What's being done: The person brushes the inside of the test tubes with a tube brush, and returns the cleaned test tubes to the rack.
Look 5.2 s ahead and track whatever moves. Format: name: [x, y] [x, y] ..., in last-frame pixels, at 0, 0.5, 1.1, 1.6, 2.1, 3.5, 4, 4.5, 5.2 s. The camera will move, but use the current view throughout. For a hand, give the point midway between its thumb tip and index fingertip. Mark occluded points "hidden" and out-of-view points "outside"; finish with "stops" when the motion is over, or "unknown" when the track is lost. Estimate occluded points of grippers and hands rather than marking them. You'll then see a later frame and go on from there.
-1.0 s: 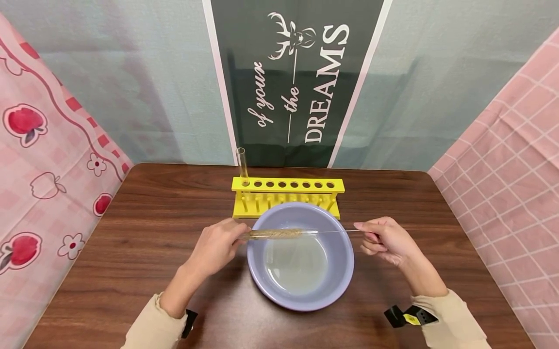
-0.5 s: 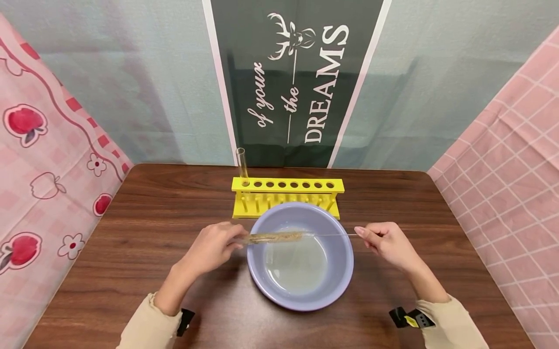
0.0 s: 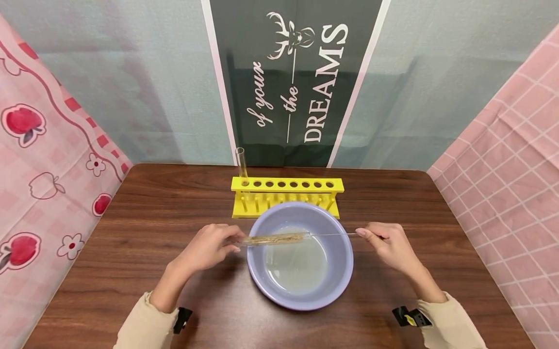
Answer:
clear glass test tube: [258, 241] [258, 235] [255, 236] [249, 239] [244, 237] [233, 208] [238, 187] [247, 169] [262, 154]
wire-handled test tube brush: [311, 236] [316, 232] [318, 234] [319, 235] [324, 235] [349, 236] [342, 235] [335, 238] [334, 242]
left hand: [246, 248] [244, 241] [242, 244] [237, 245] [230, 243] [214, 224] [229, 209] [244, 192] [268, 174]
right hand: [369, 240] [382, 237] [382, 238] [379, 241] [386, 239] [415, 240] [406, 242] [396, 243] [393, 245]

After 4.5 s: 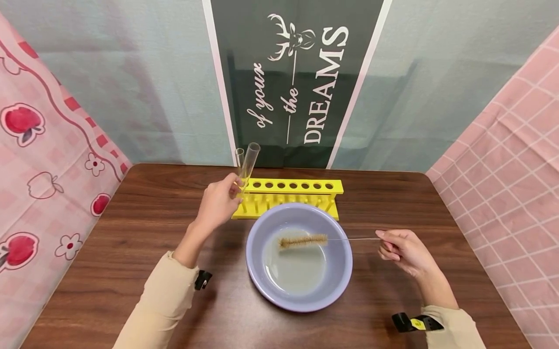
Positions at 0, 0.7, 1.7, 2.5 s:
clear glass test tube: [246, 170] [262, 155] [270, 160] [269, 164]
left hand: [244, 193] [267, 175] [270, 179] [269, 183]

